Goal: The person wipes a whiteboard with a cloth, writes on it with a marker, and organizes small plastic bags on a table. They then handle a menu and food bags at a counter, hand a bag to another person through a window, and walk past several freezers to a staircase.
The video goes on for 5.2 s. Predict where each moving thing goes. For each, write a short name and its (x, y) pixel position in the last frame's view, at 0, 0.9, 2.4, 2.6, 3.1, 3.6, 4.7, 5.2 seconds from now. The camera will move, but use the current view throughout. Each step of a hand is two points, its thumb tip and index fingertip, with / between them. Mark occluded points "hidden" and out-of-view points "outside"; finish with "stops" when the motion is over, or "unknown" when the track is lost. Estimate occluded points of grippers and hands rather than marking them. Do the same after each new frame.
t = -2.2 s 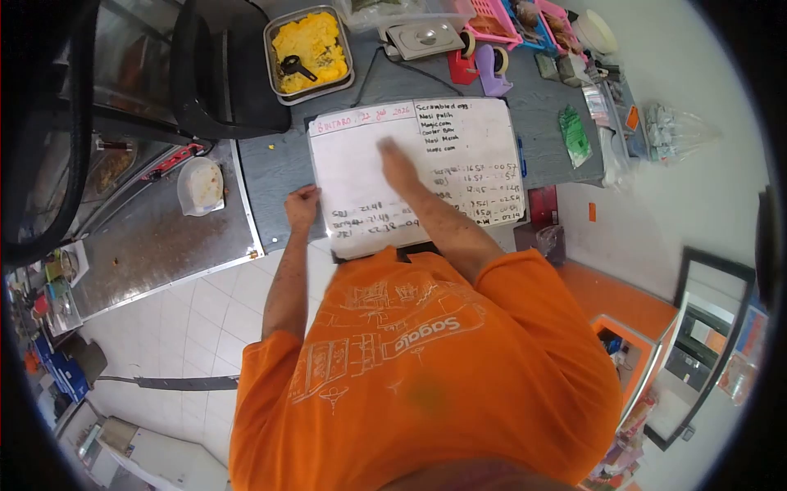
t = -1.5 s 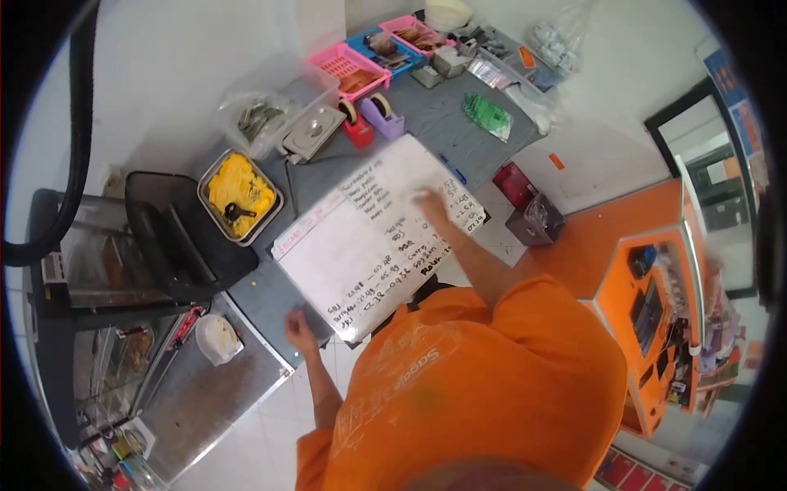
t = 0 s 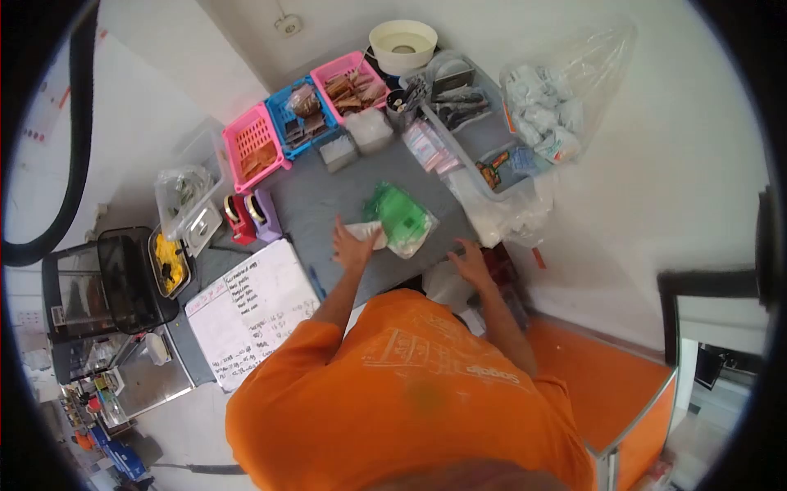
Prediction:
green plastic tissue pack: (401, 217) (486, 135) (482, 146) stops
folded white tissue: (366, 234) (327, 220) stops
white marker with black cap: hidden hidden (396, 108) (330, 157) (292, 238) (282, 217) (383, 213) (387, 213)
left hand: (370, 233)/(336, 218) (379, 135)/(369, 124) (362, 221)/(381, 240) (325, 292)/(342, 303) (262, 368)/(269, 372) (264, 285)/(259, 281) (385, 231)/(381, 234) (376, 140)/(359, 134)
right hand: (450, 256)/(458, 240) (486, 137)/(492, 143) (387, 102)/(389, 113) (318, 161)/(323, 166) (279, 245)/(284, 244) (257, 229)/(264, 231) (397, 93)/(399, 91) (408, 36)/(405, 38)

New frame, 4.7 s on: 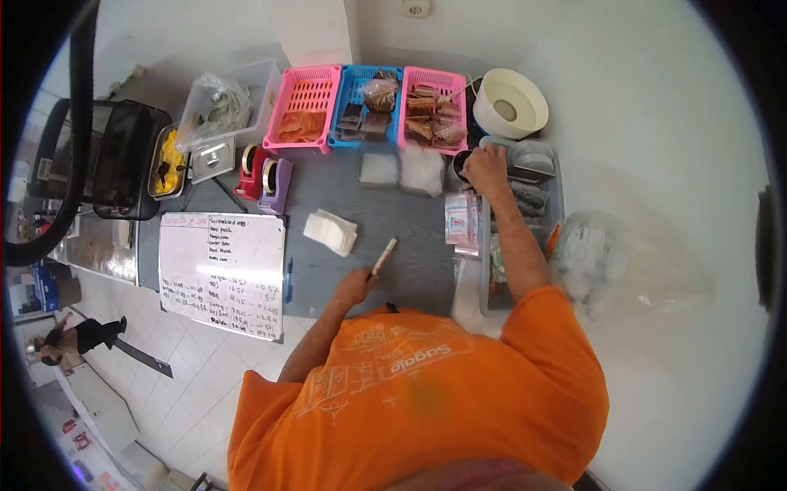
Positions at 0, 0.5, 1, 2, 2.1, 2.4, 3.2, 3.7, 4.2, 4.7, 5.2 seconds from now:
folded white tissue: (331, 232) (331, 232) (331, 232) (331, 232) (331, 232) (331, 232) (331, 232) (331, 232) (320, 227) (286, 232) (289, 230)
white marker with red cap: hidden (490, 155) (469, 158) hidden hidden hidden hidden hidden hidden hidden hidden
white marker with black cap: hidden hidden hidden (373, 261) (353, 265) (246, 293) (281, 244) (282, 238) hidden hidden hidden
left hand: (375, 277)/(370, 275) (418, 222)/(407, 201) (384, 261)/(376, 249) (363, 283)/(357, 273) (344, 295)/(340, 287) (242, 320)/(250, 342) (208, 320)/(217, 334) (214, 317)/(223, 330) (238, 312)/(249, 323) stops
right hand: (472, 163)/(475, 161) (526, 136)/(521, 132) (476, 188)/(488, 155) (350, 266)/(360, 270) (336, 260)/(350, 268) (237, 280)/(247, 281) (272, 245)/(276, 242) (274, 241)/(277, 237) (323, 240)/(319, 228) (284, 242)/(276, 238) (285, 243)/(283, 235)

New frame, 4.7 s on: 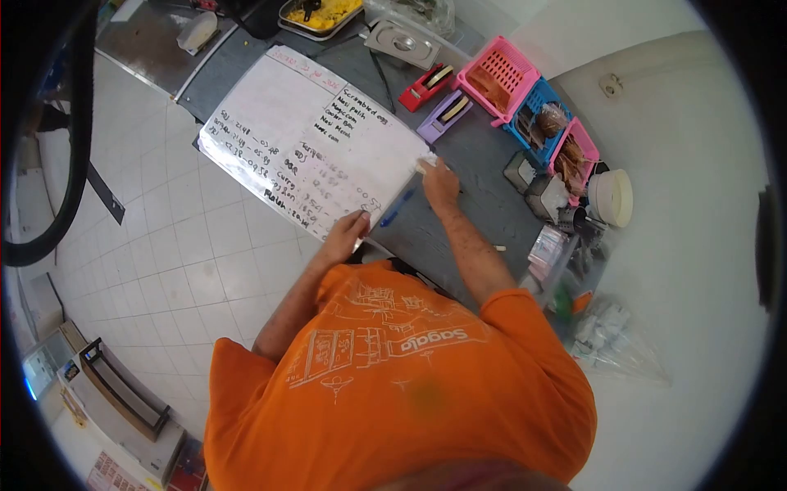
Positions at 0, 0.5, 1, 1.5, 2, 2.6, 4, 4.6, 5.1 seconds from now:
folded white tissue: (428, 162) (428, 162) (419, 180) (457, 194) stops
white marker with black cap: hidden hidden hidden (539, 228) (580, 274) (535, 269) hidden hidden hidden
left hand: (367, 216)/(365, 232) (357, 213)/(356, 228) (363, 215)/(363, 230) (457, 243)/(444, 243) (539, 290)/(528, 281) (512, 280)/(506, 272) (445, 252)/(433, 243) (324, 315)/(313, 310) (239, 381)/(238, 380)
right hand: (429, 171)/(421, 162) (429, 173)/(428, 163) (426, 190)/(421, 174) (575, 210)/(553, 224) (616, 268)/(594, 281) (569, 251)/(560, 254) (621, 248)/(615, 240) (368, 268)/(365, 263) (204, 343)/(198, 336)

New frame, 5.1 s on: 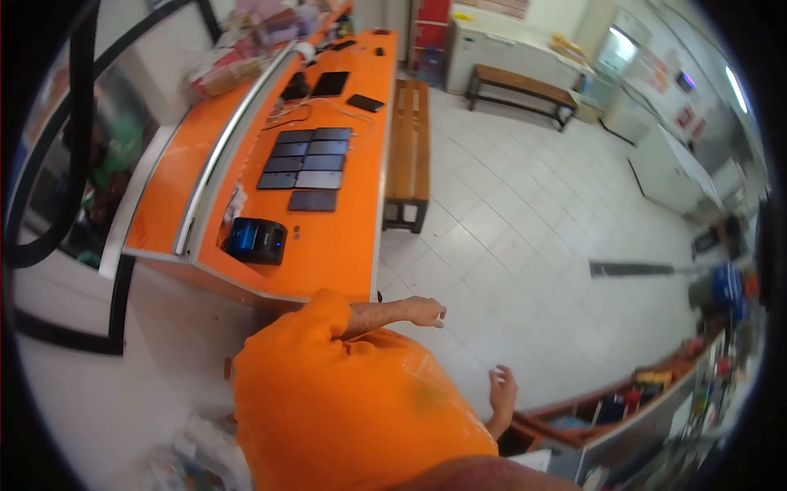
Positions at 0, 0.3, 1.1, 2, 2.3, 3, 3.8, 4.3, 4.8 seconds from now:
plastic bag with red-green food box and receipt: hidden hidden (254, 22) (235, 48) (220, 17) (283, 33) (317, 65) (319, 65) (302, 79)
left hand: (441, 328)/(440, 318) (463, 287)/(458, 281) (348, 217)/(343, 220) (363, 238)/(362, 244) (341, 226)/(340, 232) (281, 80)/(283, 75) (334, 90)/(313, 91) (337, 88)/(297, 98) (297, 104)/(282, 109)
right hand: (491, 373)/(498, 367) (514, 312)/(519, 306) (359, 79)/(354, 76) (219, 28)/(218, 26) outside outside (308, 1)/(306, 10) outside/(309, 7) (281, 5)/(279, 13)

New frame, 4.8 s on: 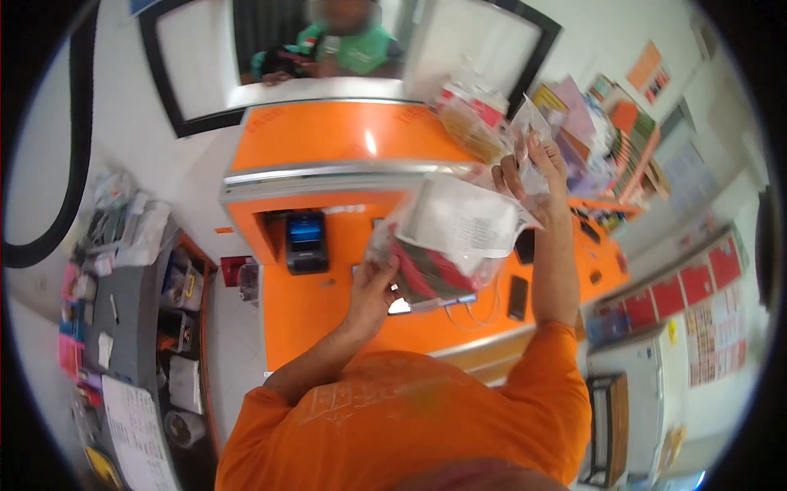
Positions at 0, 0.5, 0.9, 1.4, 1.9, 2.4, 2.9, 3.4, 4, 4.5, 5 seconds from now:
plastic bag with red-green food box and receipt: (449, 239) (283, 103) (281, 99) (276, 112) (250, 76) stops
laminated menu sheet: (511, 147) (511, 147) (511, 147) (511, 147) (511, 147) (511, 147) (511, 147) (511, 147) (520, 147) (514, 142) (528, 157)
white QR code stand: hidden hidden hidden (551, 127) (551, 127) (560, 124) (567, 126) (567, 126) (567, 126) (538, 104) (511, 128)
left hand: (389, 257)/(394, 234) (194, 381)/(197, 360) (198, 400)/(201, 384) (221, 370)/(225, 355) (250, 437)/(248, 424) (241, 366)/(237, 352) (466, 211)/(466, 197) (525, 136)/(522, 139) (515, 132)/(508, 136) (493, 132)/(489, 134) (509, 160)/(507, 160)
right hand: (536, 137)/(520, 144) (300, 26)/(295, 36) (295, 30)/(306, 31) (310, 46)/(304, 52) (344, 52)/(347, 49) (531, 92)/(530, 89) (529, 163)/(540, 157) (517, 162)/(528, 156) (526, 160)/(530, 150) (531, 153)/(534, 153) (549, 169)/(558, 175)

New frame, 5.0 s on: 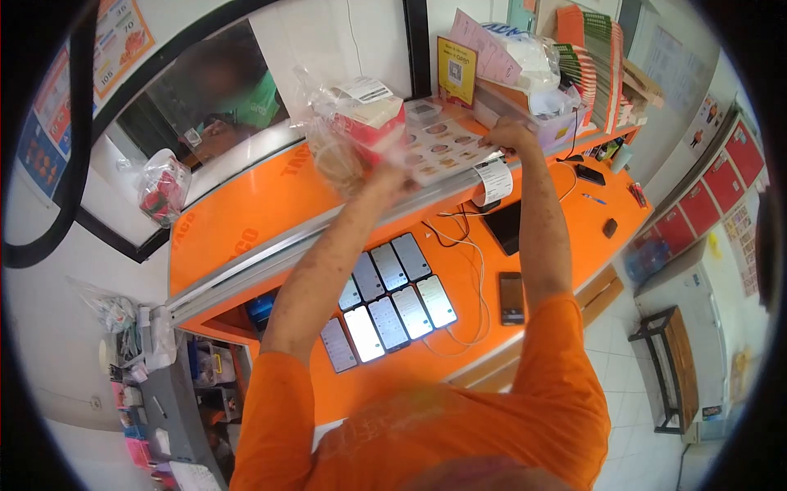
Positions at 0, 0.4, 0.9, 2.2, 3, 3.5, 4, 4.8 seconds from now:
laminated menu sheet: (440, 145) (436, 134) (460, 142) (234, 166) (231, 177) (287, 194) (281, 194) (278, 189)
left hand: (413, 164)/(414, 162) (407, 154)/(408, 149) (429, 153)/(436, 151) (214, 211)/(195, 192) (204, 217)/(196, 200) (257, 206)/(254, 209) (253, 214)/(242, 213) (273, 213)/(255, 196)
right hand: (480, 143)/(497, 146) (468, 132)/(482, 137) (525, 128)/(516, 129) (283, 187)/(280, 144) (289, 158)/(291, 134) (338, 97)/(353, 81) (398, 85)/(408, 75) (359, 172)/(375, 171)

